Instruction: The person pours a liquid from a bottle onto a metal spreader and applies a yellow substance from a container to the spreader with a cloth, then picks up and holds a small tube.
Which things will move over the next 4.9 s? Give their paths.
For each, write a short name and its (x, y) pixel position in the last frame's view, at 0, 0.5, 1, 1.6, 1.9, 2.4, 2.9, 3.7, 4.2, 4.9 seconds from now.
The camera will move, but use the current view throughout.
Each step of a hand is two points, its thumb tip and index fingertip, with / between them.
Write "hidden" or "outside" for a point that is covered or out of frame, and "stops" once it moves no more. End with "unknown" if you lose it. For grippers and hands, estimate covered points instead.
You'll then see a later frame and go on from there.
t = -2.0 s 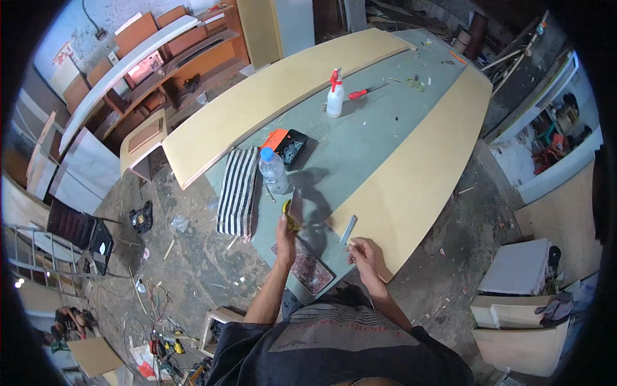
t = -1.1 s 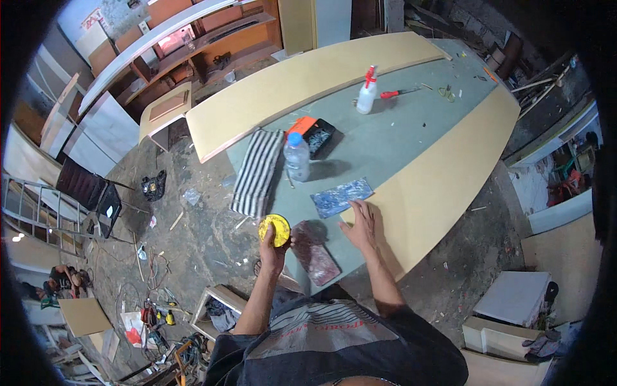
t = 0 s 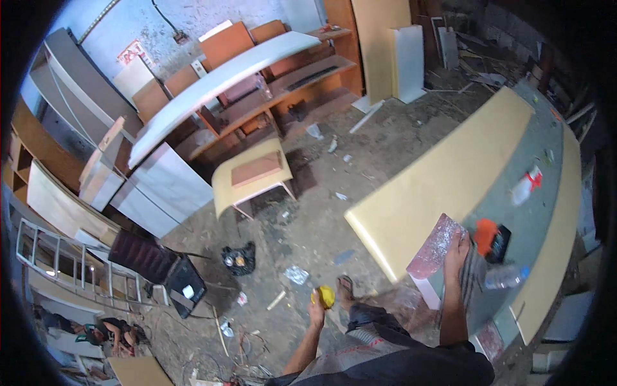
yellow round sanding pad: (324, 297) (265, 282) (284, 142) (372, 101) (398, 90) (431, 76) (454, 68) (490, 68) (499, 77) (487, 77)
worn blue sandpaper sheet: (436, 253) (379, 192) (346, 226) (411, 122) (431, 104) (467, 95) (493, 90) (528, 89) stops
left hand: (314, 290)/(325, 290) (276, 279)/(269, 281) (283, 142)/(276, 147) (371, 110)/(369, 111) (384, 105)/(386, 107) (410, 79)/(411, 82) (452, 73)/(450, 74) (490, 71)/(486, 74) (496, 79)/(495, 82) (497, 105)/(496, 104)
right hand: (461, 232)/(460, 227) (394, 178)/(398, 178) (355, 214)/(357, 217) (414, 123)/(418, 125) (432, 105)/(435, 107) (410, 114)/(408, 118) (496, 88)/(497, 91) (520, 85)/(524, 85) (507, 98)/(506, 101) (507, 132)/(511, 137)

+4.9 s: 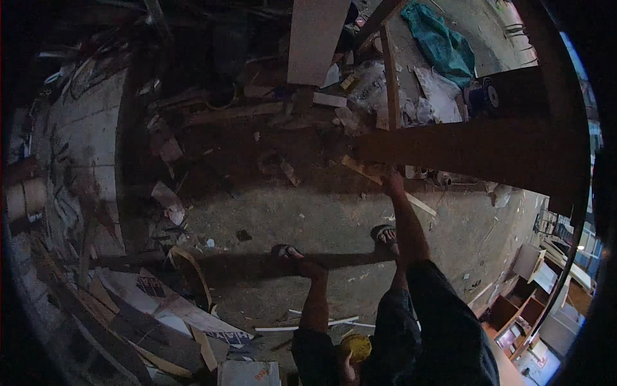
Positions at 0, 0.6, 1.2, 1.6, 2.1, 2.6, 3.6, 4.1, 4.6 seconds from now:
yellow round sanding pad: (356, 348) (339, 367) hidden hidden (582, 225) hidden hidden hidden hidden
plastic bottle of amber glue: hidden (366, 313) (566, 318) hidden hidden (593, 245) hidden hidden hidden
left hand: (297, 257)/(285, 260) (323, 352)/(322, 331) unknown
right hand: (377, 179)/(387, 161) (417, 338)/(425, 312) unknown

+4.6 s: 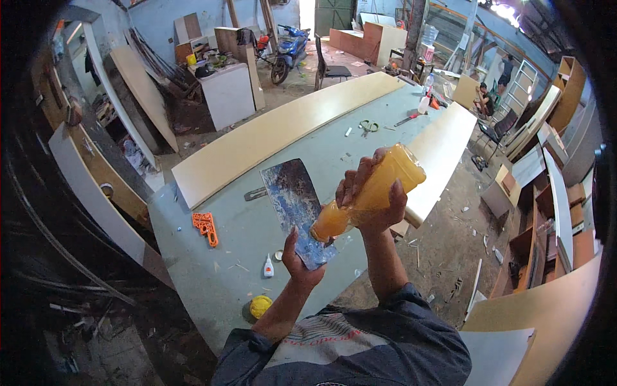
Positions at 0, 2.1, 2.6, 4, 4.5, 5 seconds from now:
worn blue sandpaper sheet: (298, 212) (285, 211) (293, 216) (307, 219) (324, 249) (332, 257)
plastic bottle of amber glue: (371, 191) (380, 213) (387, 206) (400, 234) (364, 229) (361, 251)
left hand: (291, 228)/(310, 210) (286, 229)/(298, 203) (292, 232)/(303, 207) (309, 230)/(321, 209) (322, 254)/(325, 258) (332, 280)/(329, 249)
right hand: (404, 183)/(377, 160) (429, 212)/(376, 193) (436, 212)/(383, 190) (420, 221)/(389, 211) (358, 230)/(356, 222) (360, 255)/(356, 245)

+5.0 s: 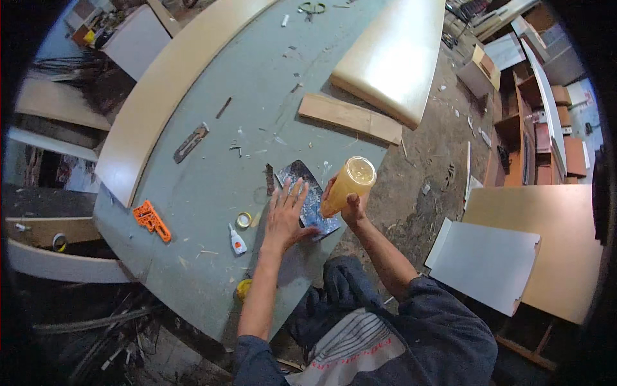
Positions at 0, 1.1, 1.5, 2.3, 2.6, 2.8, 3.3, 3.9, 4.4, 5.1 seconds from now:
plastic bottle of amber glue: (348, 186) (346, 215) (334, 192) (358, 222) (371, 229) (367, 217) (356, 225) (355, 201) (365, 215) (370, 242)
left hand: (318, 226)/(301, 186) (320, 241)/(320, 193) stops
right hand: (349, 197)/(337, 174) (355, 237)/(344, 194) (305, 211)/(322, 187) (366, 238)/(342, 205) (363, 226)/(347, 209) (364, 222)/(343, 203) (359, 221)/(342, 201) (364, 222)/(346, 185) (379, 235)/(351, 196) (369, 258)/(354, 226)

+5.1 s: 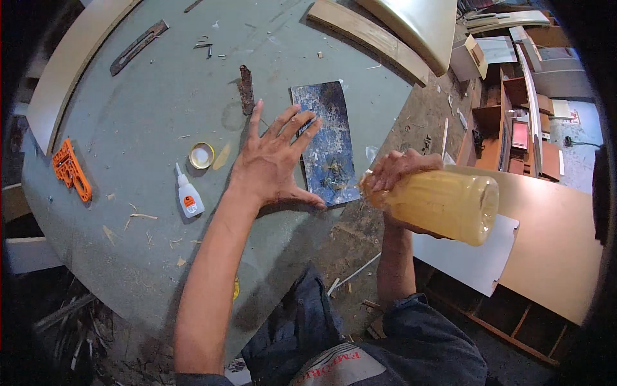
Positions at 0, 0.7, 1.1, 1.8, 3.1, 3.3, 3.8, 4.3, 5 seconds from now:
plastic bottle of amber glue: (433, 201) (411, 194) (410, 171) (516, 196) (247, 276) (223, 259) (218, 241) (218, 239) hidden
right hand: (433, 226)/(403, 174) (412, 183)/(392, 170) (425, 188)/(390, 141) (526, 204)/(520, 159) (273, 297)/(275, 287) (271, 288)/(273, 284) (294, 276)/(291, 273) (291, 277)/(288, 274) (358, 296)/(358, 293)

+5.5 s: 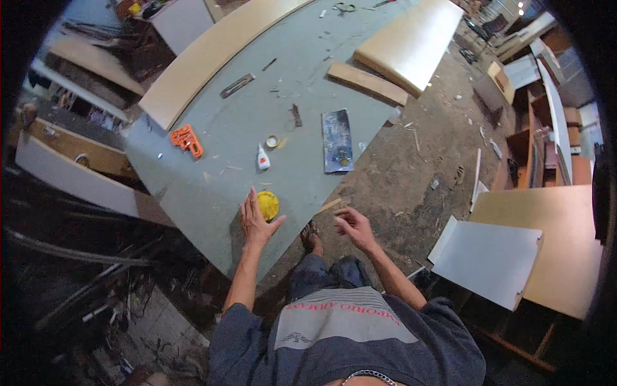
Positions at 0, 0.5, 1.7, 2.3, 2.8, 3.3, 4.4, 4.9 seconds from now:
yellow round sanding pad: (266, 205) (336, 185) (337, 153) (335, 144) (364, 144) (354, 152) (376, 156) (350, 161)
worn blue sandpaper sheet: (337, 141) (337, 141) (339, 138) (334, 140) (340, 136) (338, 142) (345, 160) (337, 166)
left hand: (281, 218)/(251, 190) (345, 205)/(326, 166) (332, 178)/(331, 136) (334, 178)/(319, 127) (352, 169)/(331, 125) (337, 164)/(340, 134) (332, 169)/(326, 145) (334, 182)/(323, 159)
right hand: (340, 220)/(338, 217) (344, 187)/(338, 184) (347, 163)/(345, 150) (340, 149)/(348, 140) (365, 151)/(375, 145) (359, 159)/(364, 149) (375, 162)/(383, 156) (352, 167)/(361, 161)

